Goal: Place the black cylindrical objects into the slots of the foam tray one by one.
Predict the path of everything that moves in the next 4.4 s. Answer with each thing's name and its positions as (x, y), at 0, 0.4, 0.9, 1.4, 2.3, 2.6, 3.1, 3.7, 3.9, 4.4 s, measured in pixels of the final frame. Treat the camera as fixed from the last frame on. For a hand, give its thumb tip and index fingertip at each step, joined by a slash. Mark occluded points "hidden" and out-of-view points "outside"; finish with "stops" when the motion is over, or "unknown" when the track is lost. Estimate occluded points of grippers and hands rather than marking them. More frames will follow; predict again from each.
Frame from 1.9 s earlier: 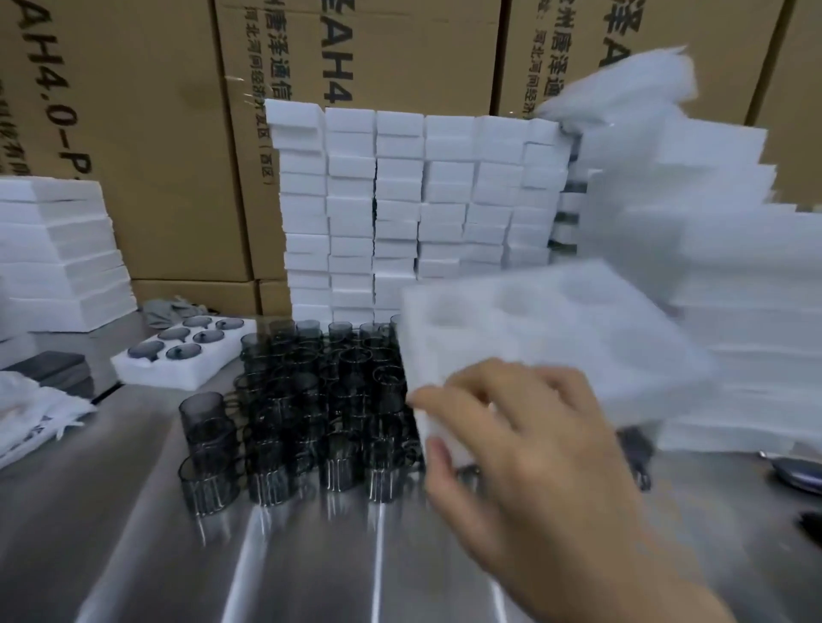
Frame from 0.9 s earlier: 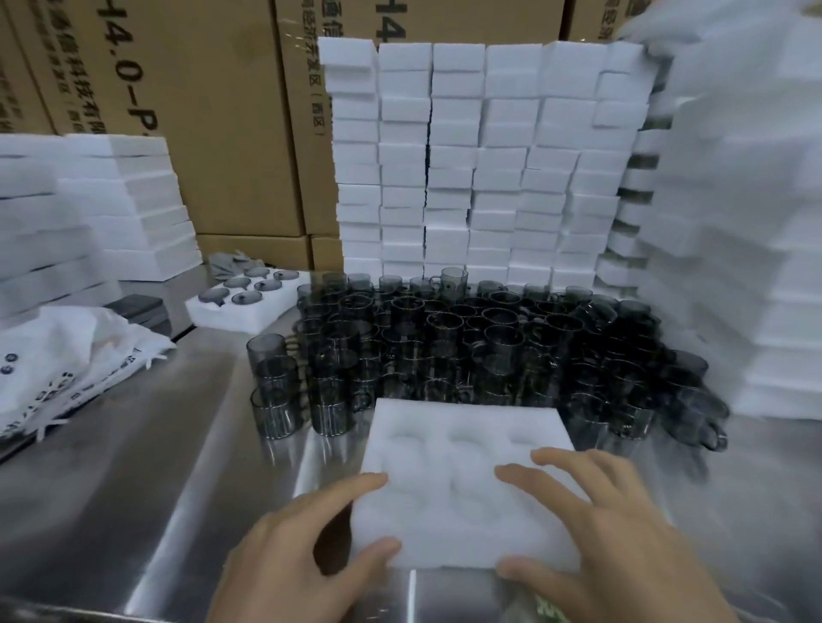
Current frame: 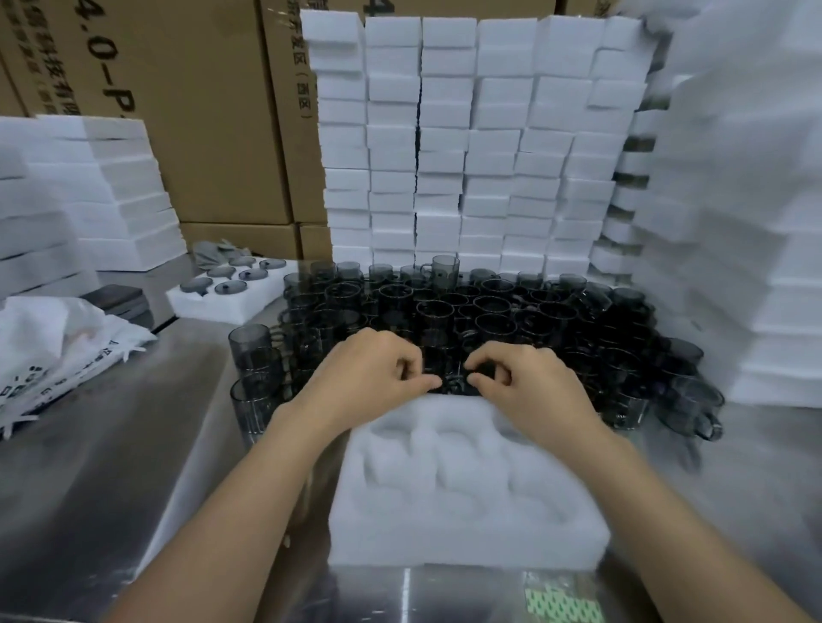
smoky black glass cup: (439, 375) (440, 373) (433, 371) (445, 321) (457, 308) (465, 298) (483, 287) (452, 319) (450, 322) (441, 342)
left hand: (438, 372)/(402, 387) (418, 374)/(389, 387) (401, 330)/(376, 360) (446, 346)/(433, 291) (442, 333)/(431, 285) (442, 333)/(434, 260) (449, 350)/(442, 263) (463, 349)/(437, 280) (465, 345)/(441, 286) (450, 335)/(435, 297)
right hand: (471, 374)/(466, 370) (455, 377)/(425, 369) (454, 363)/(437, 358) (470, 338)/(478, 318) (483, 333)/(483, 331) (494, 328)/(497, 321) (515, 309)/(508, 320) (481, 324)/(483, 368) (485, 311)/(474, 350) (472, 348)/(461, 310)

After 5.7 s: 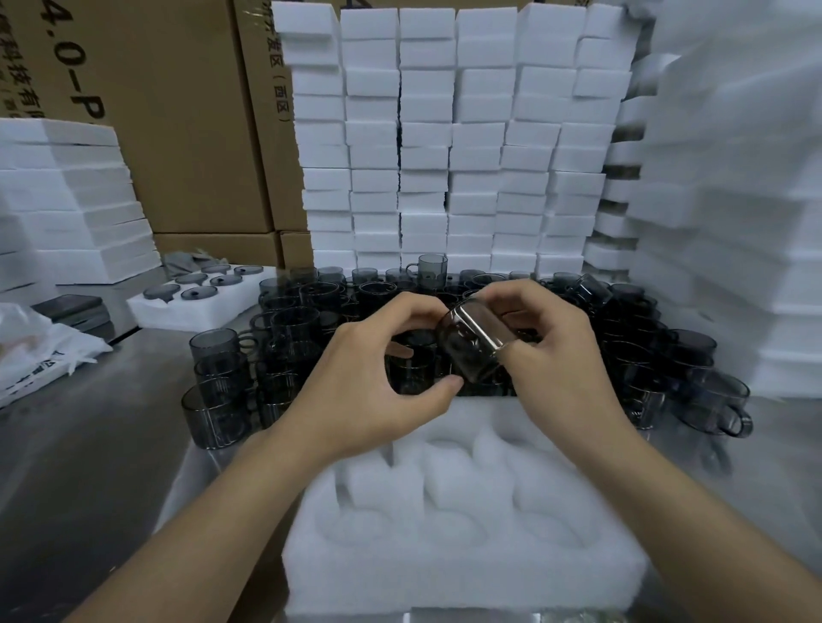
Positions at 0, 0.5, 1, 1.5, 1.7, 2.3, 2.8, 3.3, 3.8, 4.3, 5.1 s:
smoky black glass cup: (477, 339) (480, 329) (477, 330) (460, 310) (459, 329) (514, 389) (528, 409) (525, 415) (523, 423) stops
smoky black glass cup: (488, 331) (488, 331) (488, 331) (488, 331) (488, 331) (488, 331) (488, 331) (488, 331) (488, 331) (488, 331) (473, 294)
left hand: (455, 379)/(449, 313) (463, 370)/(447, 303) (465, 373)/(451, 305) (444, 327)/(439, 341) (435, 313)/(441, 363) (423, 311)/(440, 356) (430, 319)/(438, 365) (433, 324)/(439, 368) (421, 314)/(432, 361) (406, 307)/(416, 359) (443, 336)/(431, 319)
right hand: (471, 318)/(471, 307) (479, 324)/(476, 294) (458, 323)/(473, 292) (461, 326)/(457, 276) (458, 356)/(458, 312) (526, 397)/(511, 360) (530, 424)/(519, 376) (515, 439)/(503, 381) (517, 445)/(510, 400) (500, 342)/(492, 293) (483, 334)/(485, 326)

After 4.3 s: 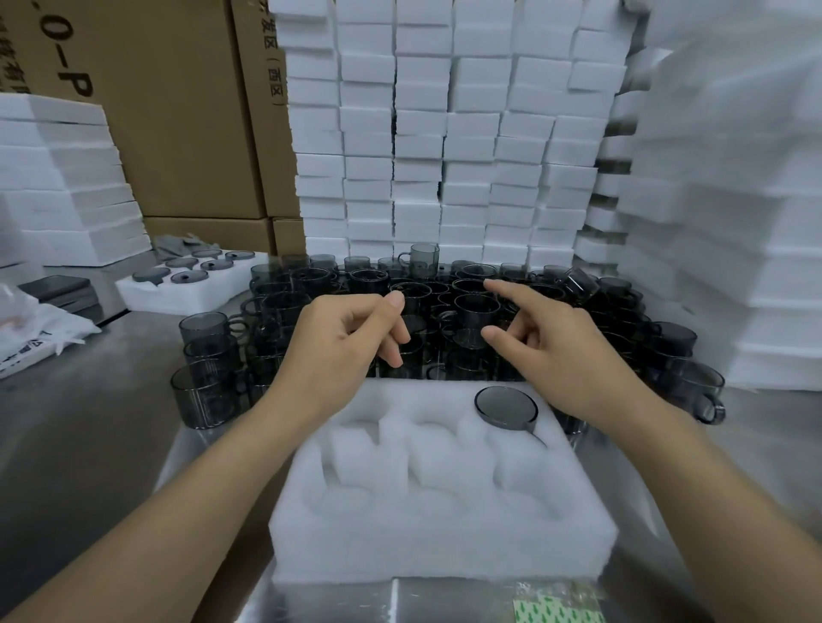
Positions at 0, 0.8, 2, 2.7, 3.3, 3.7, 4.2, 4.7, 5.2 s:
smoky black glass cup: (477, 319) (459, 281) (449, 276) (433, 317) (446, 317) (479, 310) (462, 343) (433, 329) (433, 401)
left hand: (395, 292)/(403, 343) (430, 321)/(419, 304) (411, 307)/(416, 299) (385, 282)/(382, 347) (393, 281)/(410, 322) (394, 290)/(415, 308) (445, 345)/(451, 338) (397, 311)/(434, 313) (438, 356)/(451, 365)
right hand: (486, 329)/(481, 281) (469, 320)/(471, 311) (461, 311)/(475, 243) (430, 352)/(441, 298) (440, 358)/(461, 304) (452, 344)/(469, 287) (419, 384)/(426, 298) (460, 323)/(454, 332) (447, 392)/(451, 393)

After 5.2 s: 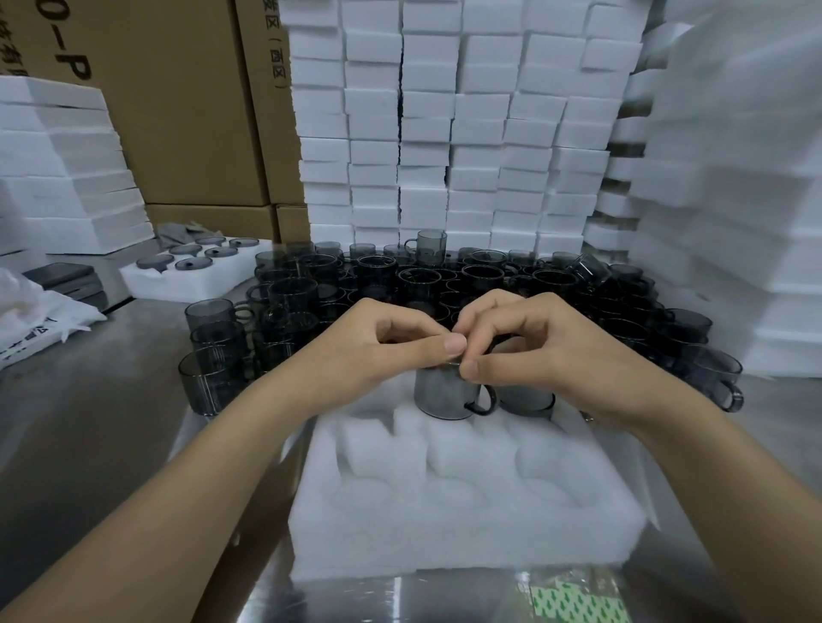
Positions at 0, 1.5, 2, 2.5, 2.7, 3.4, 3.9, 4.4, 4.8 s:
smoky black glass cup: hidden (522, 337) (461, 253) (454, 258) (457, 259) (463, 260) (476, 266) (491, 303) (448, 288)
left hand: (452, 341)/(464, 351) (430, 272)/(419, 315) (465, 288)/(437, 216) (456, 265)/(446, 269) (419, 243)/(421, 291) (439, 258)/(430, 307) (440, 267)/(446, 305) (467, 295)/(471, 276) (444, 283)/(464, 279)
right hand: (462, 377)/(465, 378) (533, 305)/(545, 326) (494, 286)/(493, 282) (481, 300)/(495, 249) (477, 299)/(499, 257) (477, 298)/(500, 241) (469, 305)/(502, 236) (457, 336)/(471, 276) (454, 328)/(463, 270)

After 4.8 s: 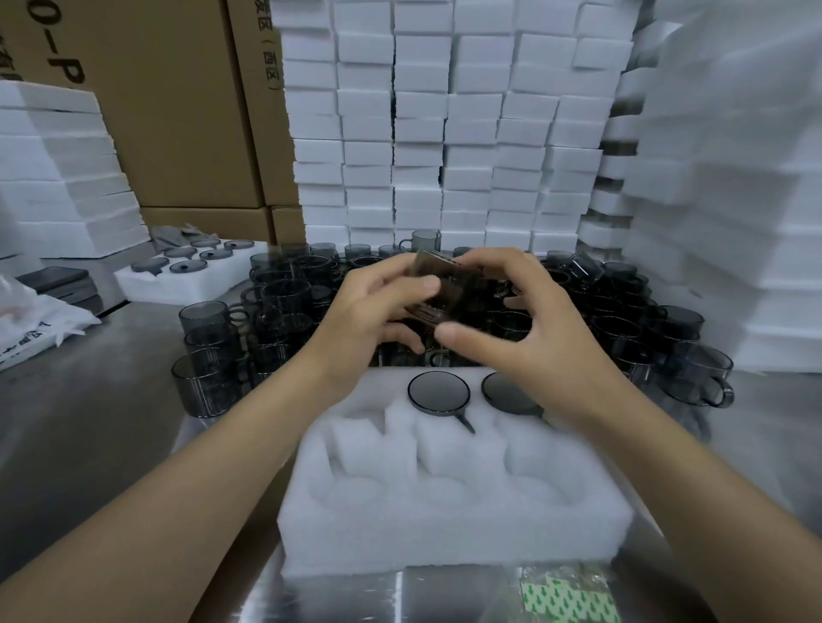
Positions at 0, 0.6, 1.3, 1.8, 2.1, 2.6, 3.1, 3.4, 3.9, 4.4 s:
smoky black glass cup: (439, 288) (419, 306) (530, 385) (545, 449) (547, 451) (542, 463) stops
smoky black glass cup: hidden hidden hidden hidden hidden (519, 348) (520, 347) (525, 338) (469, 289) (470, 268)
left hand: (434, 283)/(454, 279) (454, 302)/(445, 291) (422, 309)/(428, 249) (433, 311)/(449, 282) (434, 316)/(452, 299) (436, 324)/(452, 315) (421, 310)/(438, 316) (423, 314)/(440, 318) (459, 324)/(446, 275) (456, 303)/(430, 263)
right hand: (444, 327)/(453, 269) (457, 299)/(448, 304) (536, 386)/(486, 351) (570, 477)/(508, 418) (578, 457)/(502, 404) (561, 504)/(508, 457) (506, 342)/(517, 355) (522, 321)/(536, 337) (460, 321)/(461, 311) (473, 322)/(485, 220)

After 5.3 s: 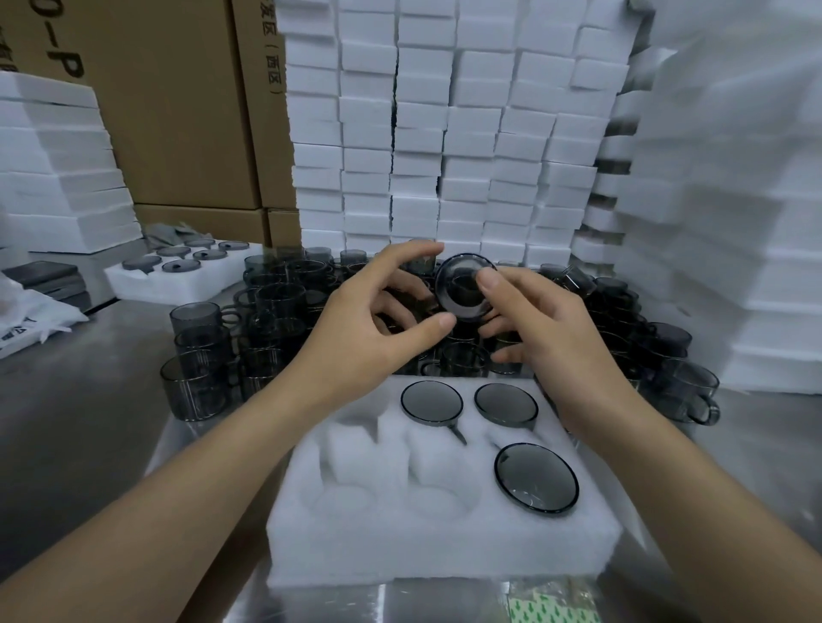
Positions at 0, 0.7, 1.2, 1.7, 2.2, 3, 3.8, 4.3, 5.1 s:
smoky black glass cup: (466, 286) (409, 291) (402, 286) (393, 329) (363, 384) (352, 397) (361, 403) stops
smoky black glass cup: hidden hidden hidden hidden hidden (540, 304) (543, 314) (450, 256) (461, 266)
left hand: (450, 317)/(440, 246) (448, 302)/(424, 247) (440, 323)/(416, 257) (409, 331)/(424, 275) (352, 409)/(404, 349) (368, 400)/(398, 373) (427, 301)/(438, 307) (420, 257)/(445, 263) (412, 247)/(458, 260)
right hand: (484, 272)/(467, 277) (454, 345)/(444, 250) (449, 329)/(446, 276) (426, 350)/(429, 319) (443, 316)/(433, 327) (543, 297)/(534, 314) (530, 323)/(570, 339) (453, 254)/(468, 225) (439, 299)/(459, 223)

